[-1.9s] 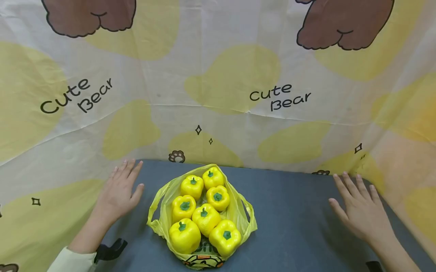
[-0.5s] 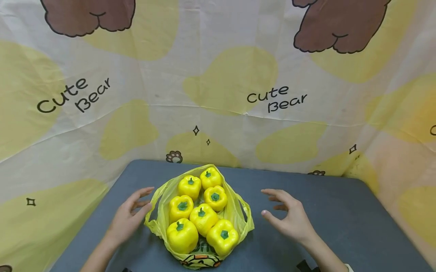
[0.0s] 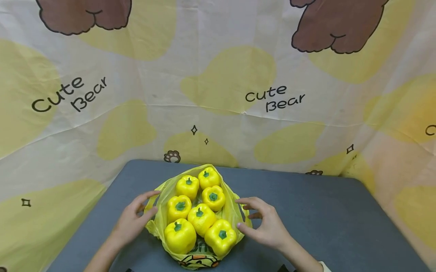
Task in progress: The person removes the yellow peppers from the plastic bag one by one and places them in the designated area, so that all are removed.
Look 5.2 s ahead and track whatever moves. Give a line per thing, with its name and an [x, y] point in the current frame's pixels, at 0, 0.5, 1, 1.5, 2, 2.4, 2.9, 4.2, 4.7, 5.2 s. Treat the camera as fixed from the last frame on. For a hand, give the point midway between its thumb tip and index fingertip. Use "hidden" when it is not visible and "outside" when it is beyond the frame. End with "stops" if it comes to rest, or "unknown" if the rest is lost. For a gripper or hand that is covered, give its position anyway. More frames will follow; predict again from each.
yellow bell pepper: [220, 236] [220, 236] [220, 236] [220, 236] [222, 234] [227, 225] [241, 207] [268, 185] stops
left hand: [156, 199] [162, 202] stops
right hand: [234, 214] [218, 227] [213, 236] [211, 237] [213, 235] [218, 226] [234, 205] [263, 180] stops

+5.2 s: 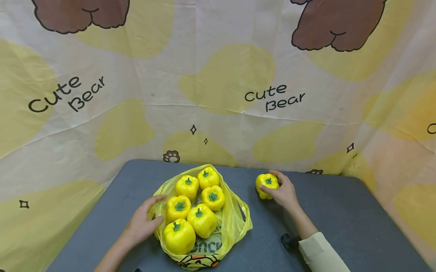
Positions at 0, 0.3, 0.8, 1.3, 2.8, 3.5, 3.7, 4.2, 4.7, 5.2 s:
yellow bell pepper: [202, 220] [202, 220] [202, 220] [202, 220] [202, 220] [201, 220] [201, 220] [203, 218] [209, 210] [221, 201]
right hand: [263, 179] [264, 179] [263, 181] [243, 190] [198, 215] [195, 219] [194, 219] [197, 217] [204, 210] [216, 200]

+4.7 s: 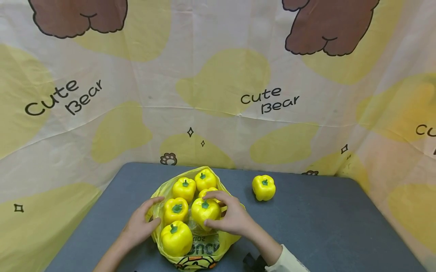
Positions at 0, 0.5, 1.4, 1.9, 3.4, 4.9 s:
yellow bell pepper: [206, 212] [218, 202] [258, 181] [283, 177] [284, 188] [283, 188]
right hand: [201, 211] [213, 201] [257, 180] [283, 175] [282, 187] [284, 184]

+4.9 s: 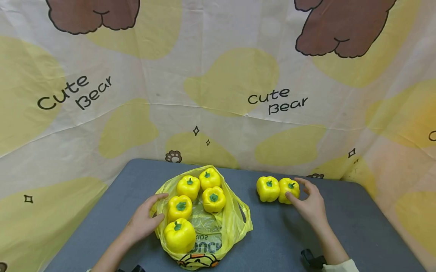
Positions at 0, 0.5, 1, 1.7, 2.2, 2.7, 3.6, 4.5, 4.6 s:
right hand: [289, 186] [271, 193] [242, 204] [207, 219] [187, 228] [180, 232] [176, 235] stops

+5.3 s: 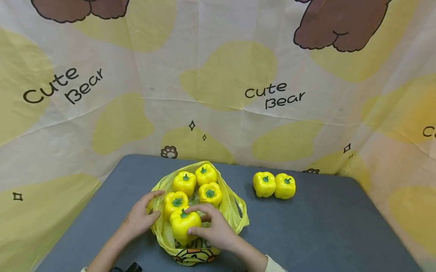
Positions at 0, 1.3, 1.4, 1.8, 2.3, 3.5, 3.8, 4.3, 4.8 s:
yellow bell pepper: [185, 225] [238, 183] [243, 181] [265, 174] [287, 172] [309, 182] [307, 186] stops
right hand: [183, 222] [239, 182] [245, 181] [267, 173] [290, 173] [311, 181] [308, 184] [307, 186] [306, 187]

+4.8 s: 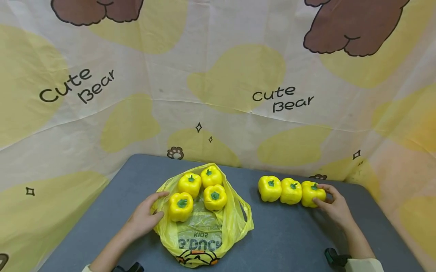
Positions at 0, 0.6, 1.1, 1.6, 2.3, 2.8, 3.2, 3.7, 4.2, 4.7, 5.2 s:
right hand: [313, 193] [315, 194] [320, 188] [303, 190] [268, 187] [244, 188] [223, 193] [213, 194] [212, 195] stops

